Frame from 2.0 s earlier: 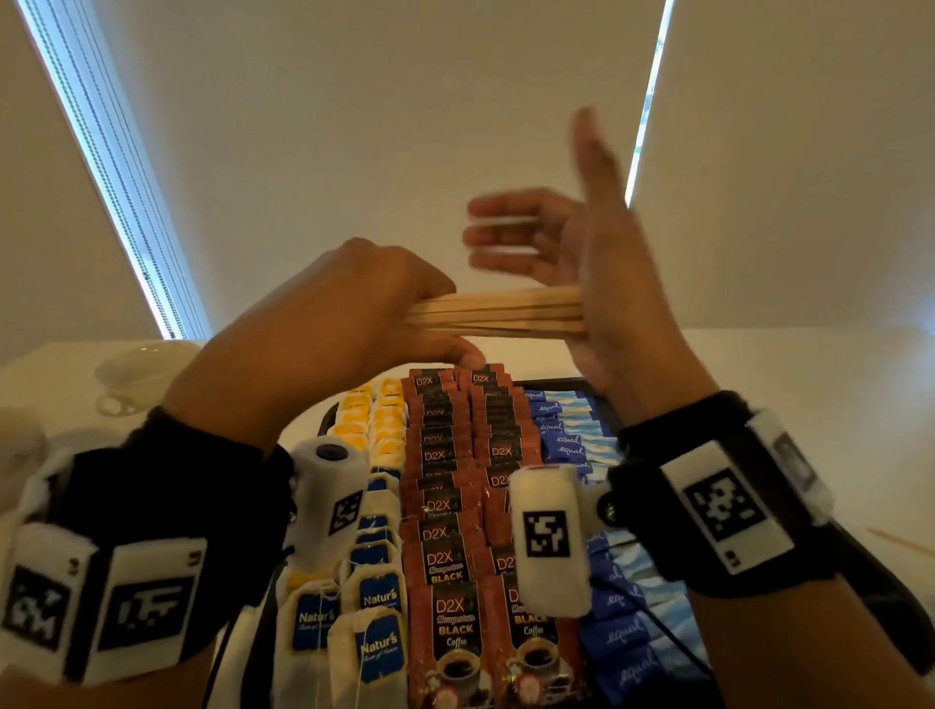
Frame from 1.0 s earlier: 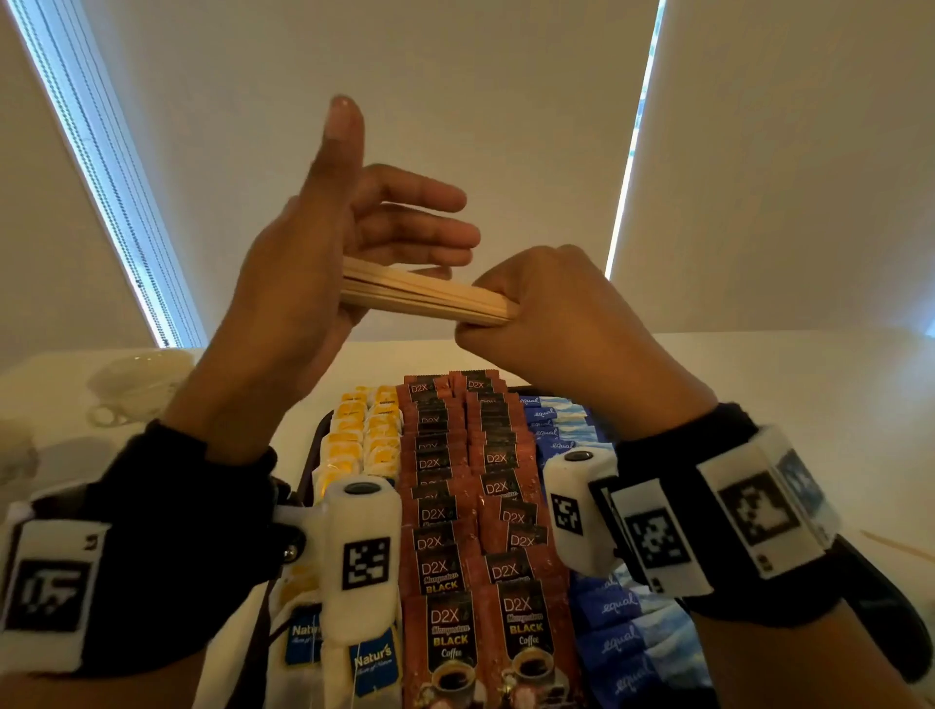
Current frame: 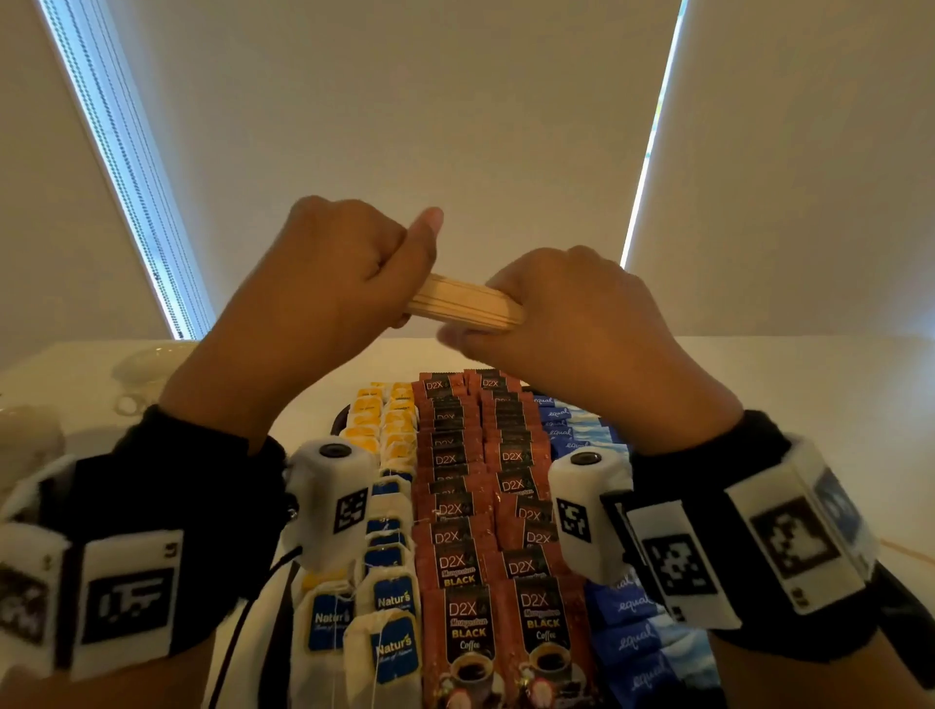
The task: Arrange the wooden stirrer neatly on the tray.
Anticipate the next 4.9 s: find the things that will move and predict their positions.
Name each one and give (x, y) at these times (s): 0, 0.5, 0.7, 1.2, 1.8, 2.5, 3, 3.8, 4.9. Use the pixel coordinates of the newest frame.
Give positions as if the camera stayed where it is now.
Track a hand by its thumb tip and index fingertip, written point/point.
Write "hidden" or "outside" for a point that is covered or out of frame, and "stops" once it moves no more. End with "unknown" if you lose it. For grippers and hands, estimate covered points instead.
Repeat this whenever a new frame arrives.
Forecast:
bundle of wooden stirrers: (467, 304) (461, 319) (464, 318) (465, 328) (705, 324) (695, 448) (708, 486) stops
left hand: (446, 198)/(424, 308) (475, 358)/(434, 341) (457, 329)/(444, 347) (439, 349)/(433, 358) (544, 376)/(502, 236) (461, 283)/(439, 204) (455, 263)/(436, 216) (461, 274)/(438, 231) (459, 280)/(435, 234)
right hand: (435, 314)/(473, 332) (472, 308)/(484, 332) (452, 318)/(476, 326) (407, 339)/(477, 367) (675, 313)/(713, 375) (677, 448)/(705, 454) (679, 480)/(700, 454) (657, 462)/(695, 430) (738, 566)/(669, 419)

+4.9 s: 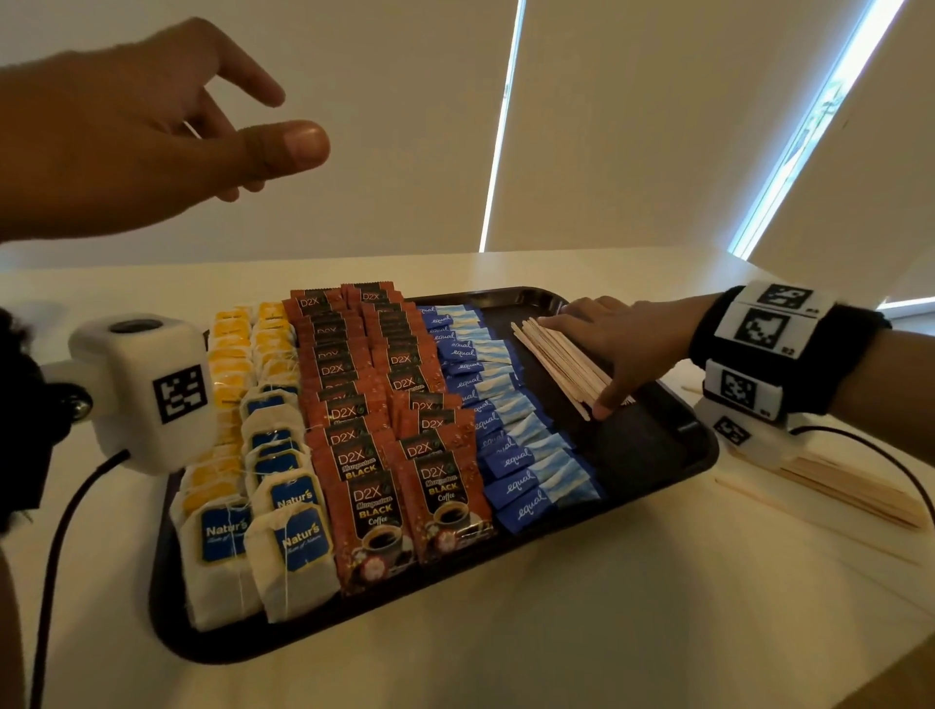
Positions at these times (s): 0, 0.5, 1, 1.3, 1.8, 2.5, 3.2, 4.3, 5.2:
left hand: (325, 125)/(288, 100) (329, 140)/(294, 104) (333, 153)/(293, 110) (335, 151)/(296, 113) (339, 159)/(294, 118) (339, 170)/(294, 120) (343, 178)/(297, 126) (334, 174)/(293, 137) (325, 187)/(284, 144)
right hand: (591, 419)/(537, 312) (569, 417)/(533, 356) (575, 412)/(529, 356) (550, 394)/(529, 356) (515, 330)/(518, 329) (546, 380)/(512, 341) (468, 354)/(458, 343) (457, 361)/(479, 360) (467, 332)/(490, 339)

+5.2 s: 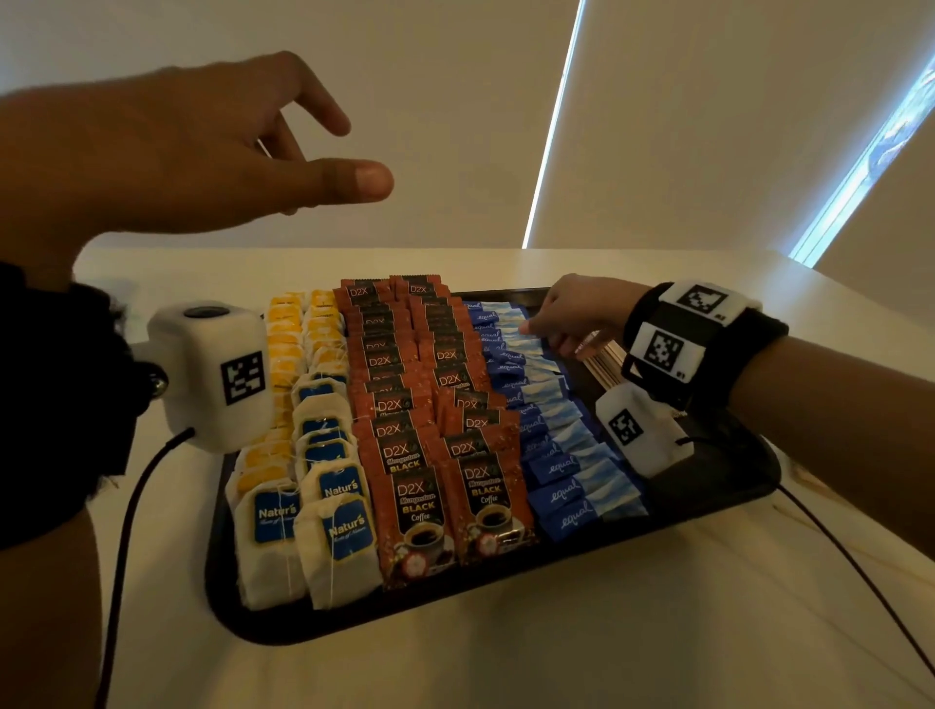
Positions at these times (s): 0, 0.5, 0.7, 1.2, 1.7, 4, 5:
bundle of wooden stirrers: (924, 519) (924, 519) (924, 519) (924, 519) hidden (575, 162) (486, 120)
right hand: (516, 331)/(539, 340) (514, 330)/(539, 333) (526, 336)/(549, 347) (868, 501)/(840, 384) unknown

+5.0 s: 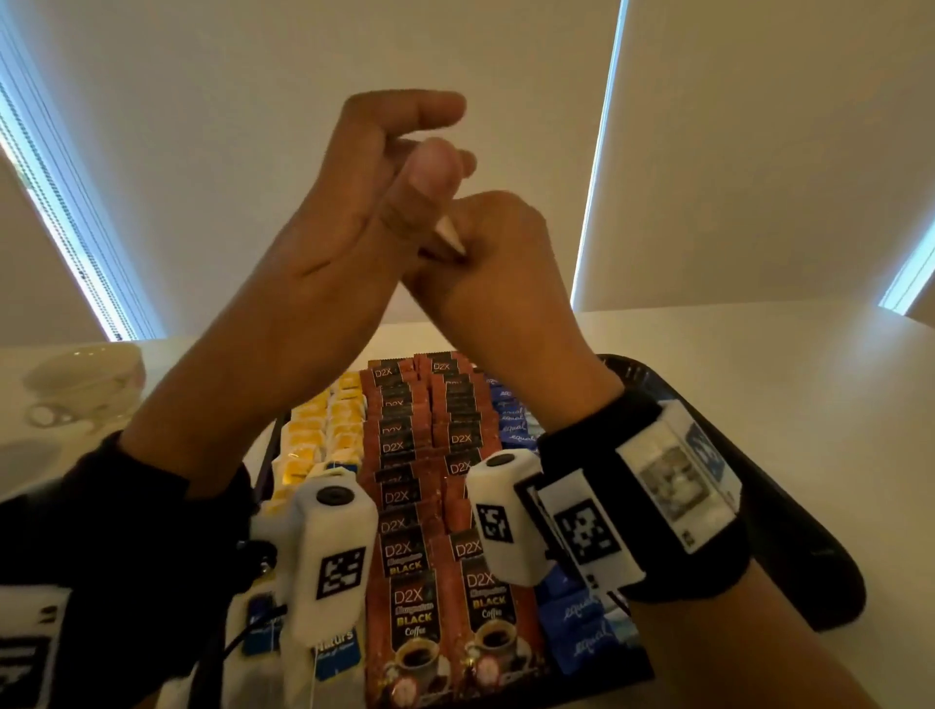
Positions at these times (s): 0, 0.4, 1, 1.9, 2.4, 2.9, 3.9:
bundle of wooden stirrers: (449, 238) (522, 228) (461, 288) (398, 259) (420, 262) (412, 313) (396, 294)
left hand: (463, 138)/(476, 108) (523, 333)/(487, 318) (423, 331)/(408, 328) (316, 141)/(394, 216) (433, 334)/(418, 243) (379, 335)/(356, 347) (355, 206)/(355, 301)
right hand: (391, 228)/(408, 283) (520, 112)/(532, 210) (510, 189)/(490, 221) (474, 198)/(461, 265) (491, 181)/(490, 260) (382, 342)/(440, 350) (388, 302)/(418, 320)

